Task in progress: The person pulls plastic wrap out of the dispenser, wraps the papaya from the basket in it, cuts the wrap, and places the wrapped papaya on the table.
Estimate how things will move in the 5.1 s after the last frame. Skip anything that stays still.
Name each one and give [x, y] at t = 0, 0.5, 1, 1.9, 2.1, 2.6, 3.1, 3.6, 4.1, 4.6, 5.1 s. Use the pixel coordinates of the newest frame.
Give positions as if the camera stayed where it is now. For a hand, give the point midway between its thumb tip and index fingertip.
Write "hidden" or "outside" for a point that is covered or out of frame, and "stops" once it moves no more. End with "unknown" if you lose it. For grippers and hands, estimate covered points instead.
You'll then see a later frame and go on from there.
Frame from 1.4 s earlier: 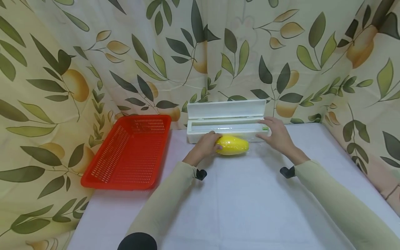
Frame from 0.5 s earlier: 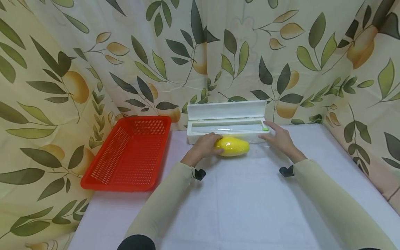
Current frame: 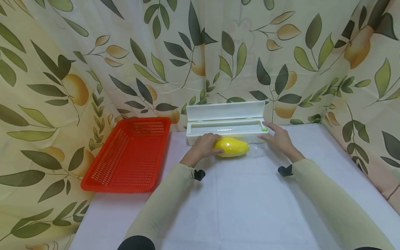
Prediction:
green slide cutter: [264, 128] [264, 128] [264, 128] hidden hidden hidden hidden [208, 131] [200, 132] [188, 133] hidden
left hand: [230, 144] [247, 131] [271, 124] [272, 129] [271, 130] [267, 130] [244, 131] [216, 132] [209, 133] [196, 132] [199, 131]

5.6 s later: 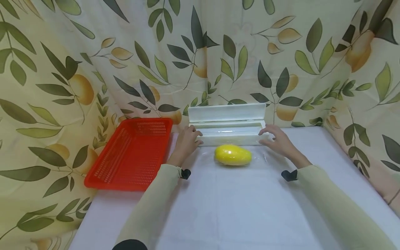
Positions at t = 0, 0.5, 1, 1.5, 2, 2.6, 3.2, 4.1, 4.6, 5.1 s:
yellow papaya: [233, 155] [233, 155] [233, 155] [233, 159] [234, 163] [235, 166] [234, 166] [234, 160] stops
clear plastic wrap sheet: [232, 151] [231, 150] [231, 152] [233, 157] [234, 163] [235, 166] [234, 165] [234, 160] stops
left hand: [209, 139] [206, 138] [207, 140] [208, 150] [206, 171] [210, 172] [209, 172] [216, 164] [230, 160] [238, 160]
right hand: [266, 138] [267, 141] [269, 142] [274, 151] [275, 168] [273, 173] [273, 172] [269, 159] [254, 152] [242, 151]

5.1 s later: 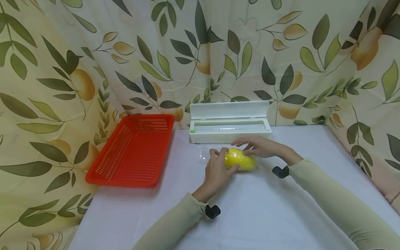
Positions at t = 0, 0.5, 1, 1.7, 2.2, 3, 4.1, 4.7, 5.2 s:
yellow papaya: [238, 160] [237, 162] [235, 165] [233, 171] stops
clear plastic wrap sheet: [238, 160] [240, 166] [237, 173] [235, 180] [234, 180] [234, 180] [234, 175] stops
left hand: [241, 158] [239, 158] [236, 159] [234, 165] [232, 171] [236, 193] [230, 178] [234, 184] [233, 174]
right hand: [244, 149] [245, 154] [247, 160] [246, 168] [248, 173] [251, 195] [252, 180] [247, 188] [247, 172]

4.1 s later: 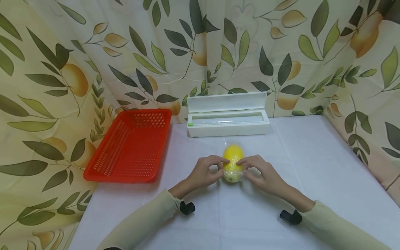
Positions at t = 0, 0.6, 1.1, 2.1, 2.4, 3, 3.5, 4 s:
left hand: [229, 171] [233, 177] [232, 167] [232, 167] [234, 166] [234, 166] [236, 163] [238, 162]
right hand: [251, 172] [246, 181] [246, 165] stops

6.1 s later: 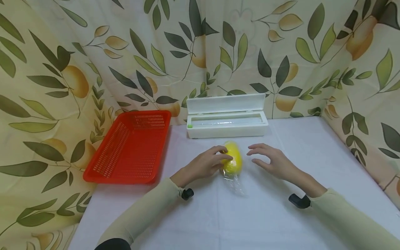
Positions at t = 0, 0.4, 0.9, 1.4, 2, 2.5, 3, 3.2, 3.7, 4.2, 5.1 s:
left hand: [234, 163] [229, 169] [228, 172] [229, 171] [228, 167] [233, 171] [232, 166] [233, 165] [232, 162] [230, 166] [233, 164]
right hand: [257, 159] [247, 175] [243, 179] [240, 181] [245, 169] [243, 174] [242, 164] [242, 162] [241, 160] [243, 165] [240, 160]

